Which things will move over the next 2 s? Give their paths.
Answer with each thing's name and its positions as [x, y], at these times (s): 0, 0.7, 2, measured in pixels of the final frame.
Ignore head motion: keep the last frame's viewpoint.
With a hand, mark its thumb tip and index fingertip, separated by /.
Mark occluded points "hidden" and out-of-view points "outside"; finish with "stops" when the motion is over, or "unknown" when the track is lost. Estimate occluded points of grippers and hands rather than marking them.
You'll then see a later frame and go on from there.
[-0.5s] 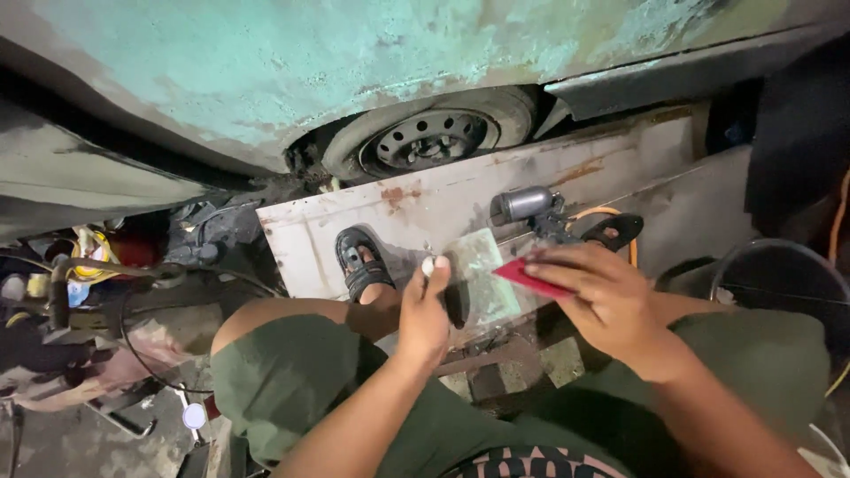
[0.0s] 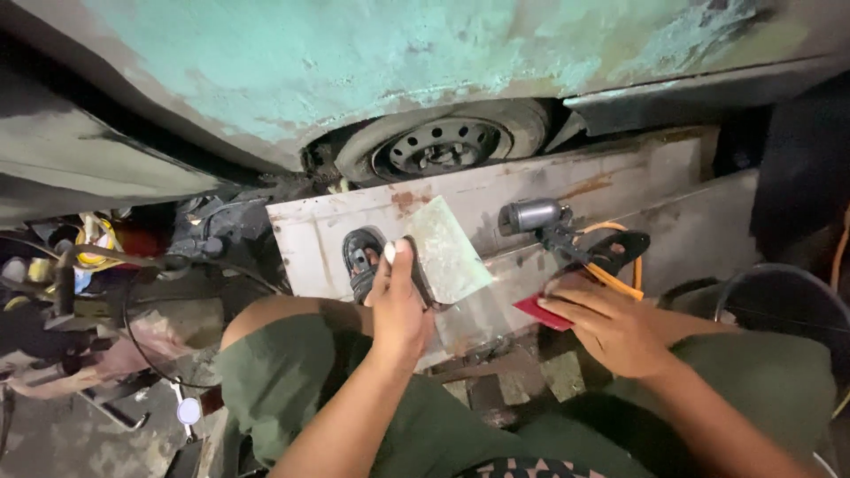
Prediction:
red plastic putty spreader: [543, 312] [558, 288] [550, 308]
wide metal putty scraper: [441, 255] [519, 295] [500, 293]
left hand: [407, 243]/[394, 239] [509, 312]/[501, 306] [477, 278]/[466, 284]
right hand: [567, 311]/[541, 297] [559, 275]/[567, 263] [568, 322]/[538, 308]

